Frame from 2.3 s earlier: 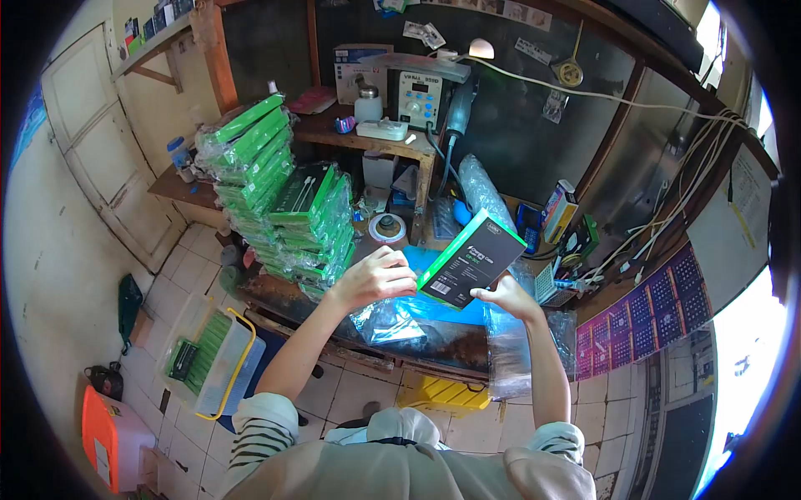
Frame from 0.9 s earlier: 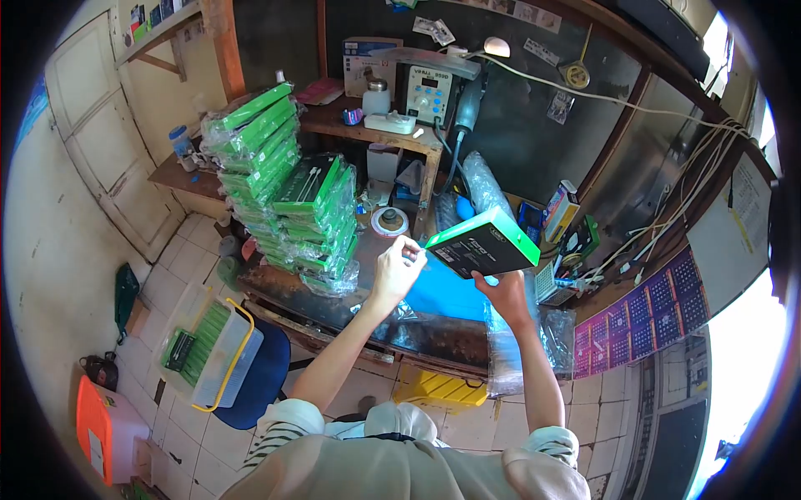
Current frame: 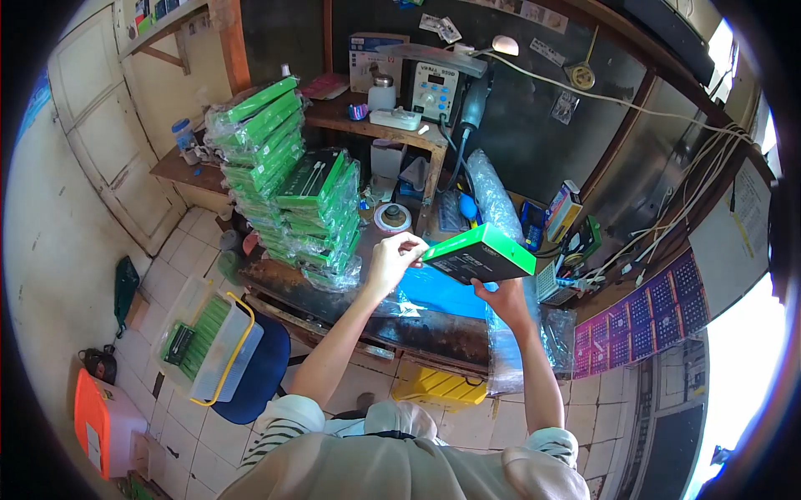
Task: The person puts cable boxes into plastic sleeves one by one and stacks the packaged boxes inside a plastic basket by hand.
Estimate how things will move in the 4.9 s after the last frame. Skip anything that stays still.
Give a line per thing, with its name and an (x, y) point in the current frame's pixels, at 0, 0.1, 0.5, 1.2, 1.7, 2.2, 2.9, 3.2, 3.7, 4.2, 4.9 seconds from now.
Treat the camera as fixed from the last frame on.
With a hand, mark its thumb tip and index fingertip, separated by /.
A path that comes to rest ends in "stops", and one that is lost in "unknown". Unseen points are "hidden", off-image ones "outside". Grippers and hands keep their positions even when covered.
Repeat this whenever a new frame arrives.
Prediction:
black and green cable box: (479, 255) (478, 254) (470, 253) (478, 250) (479, 247) (447, 212) (466, 219) (457, 241) (454, 260) (442, 277) (430, 282)
clear plastic sleeve: (405, 290) (405, 290) (408, 292) (399, 291) (403, 291) (410, 284) (417, 291) (410, 295) (415, 297) (423, 298) (440, 249)
left hand: (423, 247)/(423, 248) (424, 249)/(423, 249) (419, 258)/(413, 248) (425, 269)/(421, 239) (433, 268)/(435, 236) (423, 248)/(412, 214) (433, 256)/(422, 210) (428, 275)/(418, 191) (431, 272)/(435, 218) (431, 256)/(433, 245) (440, 239)/(432, 212)
right hand: (474, 283)/(479, 264) (474, 283)/(478, 264) (469, 283)/(472, 268) (475, 281)/(478, 264) (472, 284)/(477, 259) (469, 269)/(483, 240) (462, 267)/(490, 233) (460, 281)/(504, 220) (464, 280)/(489, 227) (466, 265)/(473, 255) (485, 235)/(485, 226)

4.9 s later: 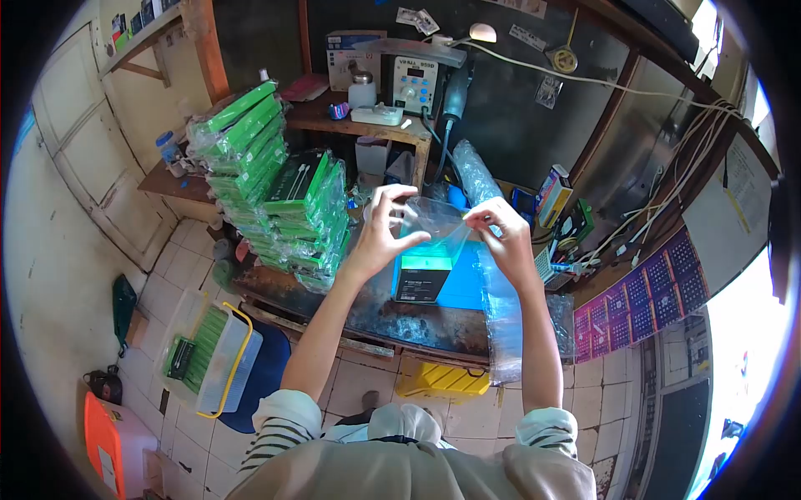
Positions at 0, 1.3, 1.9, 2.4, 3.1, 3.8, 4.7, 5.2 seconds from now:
black and green cable box: (422, 278) (448, 291) (438, 284) (448, 293) (443, 280) (400, 290) (157, 367) (176, 361)
clear plastic sleeve: (429, 244) (450, 242) (445, 240) (449, 264) (443, 275) (397, 291) (157, 367) (176, 361)
left hand: (429, 233)/(419, 207) (433, 245)/(433, 247) (420, 239)/(420, 248) (427, 259)/(420, 254) (435, 287)/(428, 265) (393, 326)/(385, 312) (155, 390)/(145, 382) (185, 372)/(174, 373)
right hand: (474, 227)/(473, 217) (473, 235)/(470, 242) (473, 247)/(468, 255) (471, 265)/(477, 267) (446, 290)/(454, 263) (431, 299)/(427, 305) (176, 353)/(163, 346) (187, 349)/(176, 346)

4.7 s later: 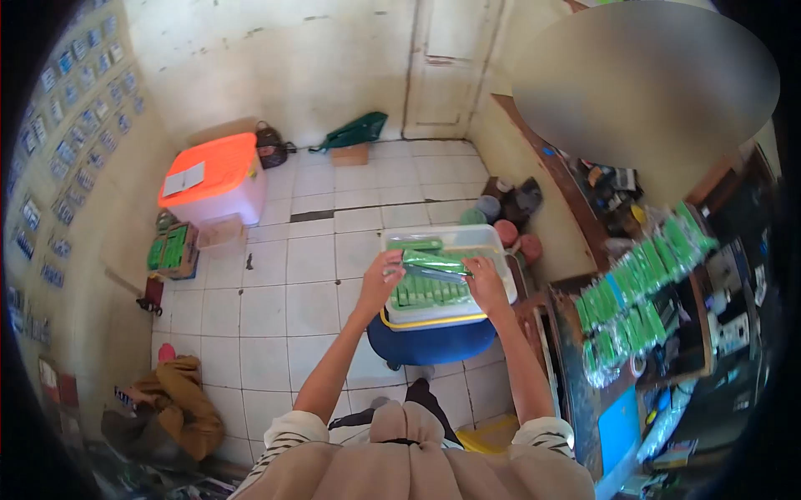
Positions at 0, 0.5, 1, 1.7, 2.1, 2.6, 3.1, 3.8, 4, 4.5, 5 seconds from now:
black and green cable box: (434, 264) (417, 256) (420, 254) (414, 258) stops
clear plastic sleeve: (434, 264) (417, 256) (420, 254) (414, 258) stops
black and green cable box: (661, 308) (661, 308) (661, 308) (661, 308) (661, 308) (663, 310) (673, 343) (607, 442) (599, 462) (633, 447) (638, 439)
crinkled clear plastic wrapper: hidden hidden hidden hidden hidden (668, 312) (681, 342) (632, 411) (618, 432) (626, 430) (641, 439)
left hand: (404, 273)/(399, 253) (416, 274)/(401, 259) (416, 270)/(394, 252) (446, 269)/(429, 249) (603, 331)/(607, 314) (650, 325)/(653, 302) (654, 363)/(650, 331) (635, 409)/(641, 377) (630, 402)/(632, 375) (603, 404)/(606, 388) (601, 404)/(604, 392)
right hand: (465, 279)/(464, 261) (438, 263)/(433, 249) (436, 259)/(443, 243) (502, 289)/(505, 279) (622, 381)/(620, 377) (662, 329)/(663, 335) (665, 382)/(677, 380) (608, 461)/(613, 458) (608, 479)/(609, 482) (655, 455)/(655, 452) (670, 448)/(673, 441)

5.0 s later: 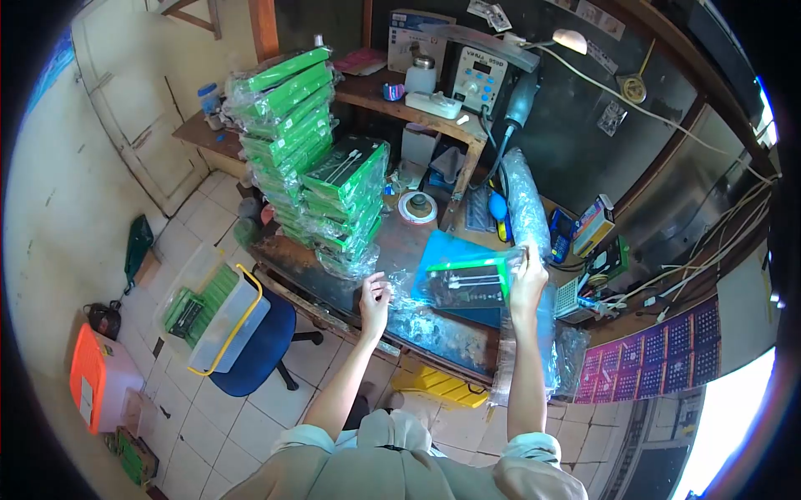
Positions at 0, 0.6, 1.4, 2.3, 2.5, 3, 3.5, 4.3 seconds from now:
black and green cable box: (468, 282) (467, 292) (455, 276) (449, 292) stops
crinkled clear plastic wrapper: (463, 282) (474, 289) (555, 275) (514, 296) (509, 317) (500, 309) (538, 276) (527, 265)
left hand: (390, 287)/(381, 274) (437, 300)/(433, 267) (462, 301)/(478, 259) (486, 265)/(480, 240) (496, 315)/(511, 308) (501, 312)/(506, 293) (531, 264)/(534, 249) (529, 257)/(525, 254)
right hand: (529, 254)/(525, 244) (487, 304)/(511, 283) (571, 280)/(563, 273) (534, 335)/(541, 327) (506, 323)/(518, 312) (513, 309)/(513, 300) (539, 282)/(542, 272) (524, 268)/(525, 254)

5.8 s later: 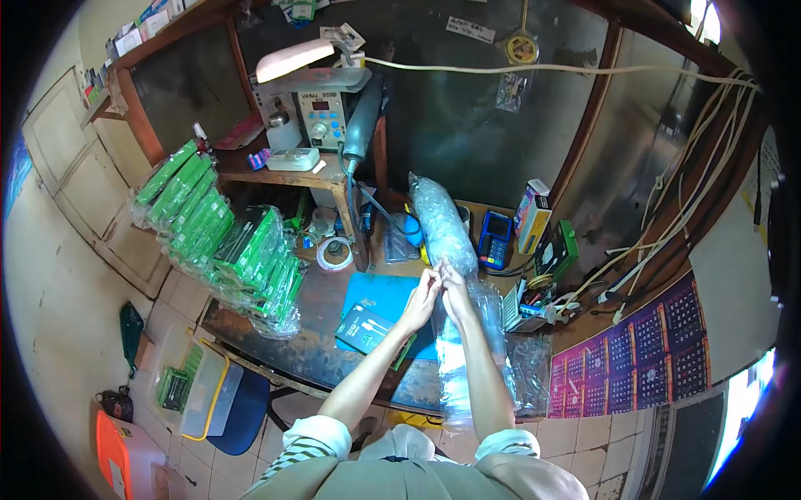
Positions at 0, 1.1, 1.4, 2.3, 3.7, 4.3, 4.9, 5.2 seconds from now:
clear plastic sleeve: hidden hidden (472, 375) (455, 376) (321, 376) (318, 377) (315, 385) (314, 391)
left hand: (439, 281)/(439, 279) (430, 294)/(428, 280) (454, 384)/(464, 363) (411, 342)/(444, 336) (314, 317)/(314, 323) (316, 330)/(312, 322) (304, 350)/(300, 342) (310, 361)/(308, 356)
right hand: (435, 280)/(439, 258) (493, 344)/(497, 328) (464, 390)/(478, 378) (455, 359)/(458, 352) (347, 332)/(347, 334) (332, 341)/(339, 336) (344, 352)/(354, 347) (391, 342)/(399, 318)

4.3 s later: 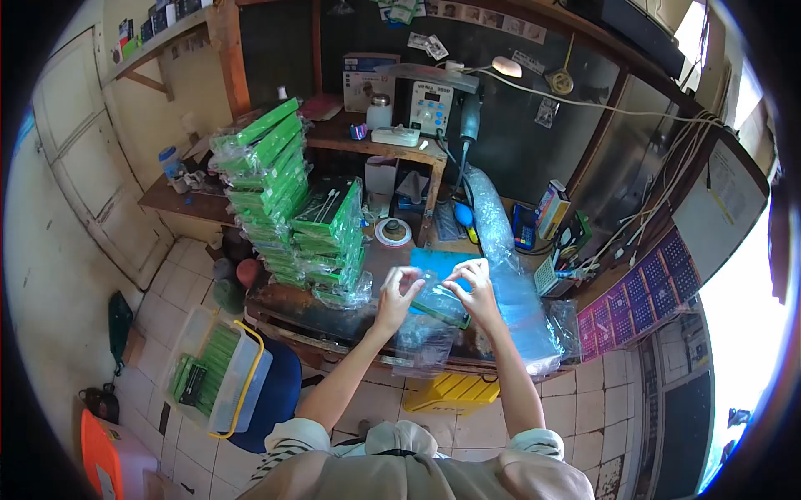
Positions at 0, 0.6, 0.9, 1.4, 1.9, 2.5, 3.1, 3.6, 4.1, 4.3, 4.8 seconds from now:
black and green cable box: (441, 300) (441, 300) (444, 299) (443, 302) (514, 247) (504, 254) (493, 273) (495, 282) (487, 282) (486, 281) (492, 274)
clear plastic sleeve: (425, 325) (426, 332) (423, 339) (425, 340) (433, 341) (438, 342) (430, 343) (432, 347) (442, 344) (443, 345) (444, 331)
left hand: (423, 281)/(416, 276) (420, 297)/(415, 290) (420, 310)/(419, 305) (424, 312)/(423, 307) (441, 307)/(443, 301) (453, 310)/(454, 304) (445, 305)/(444, 297) (438, 313)/(442, 308) (436, 307)/(433, 302) (436, 308)/(435, 304) (439, 299)/(436, 296)
right hand: (446, 286)/(451, 281) (454, 296)/(459, 292) (463, 301)/(467, 281) (458, 309)/(467, 292) (517, 280)/(513, 271) (485, 281)/(491, 265) (482, 307)/(485, 289) (489, 316)/(486, 294) (483, 317)/(482, 295) (483, 315)/(485, 295) (489, 307)/(495, 286)

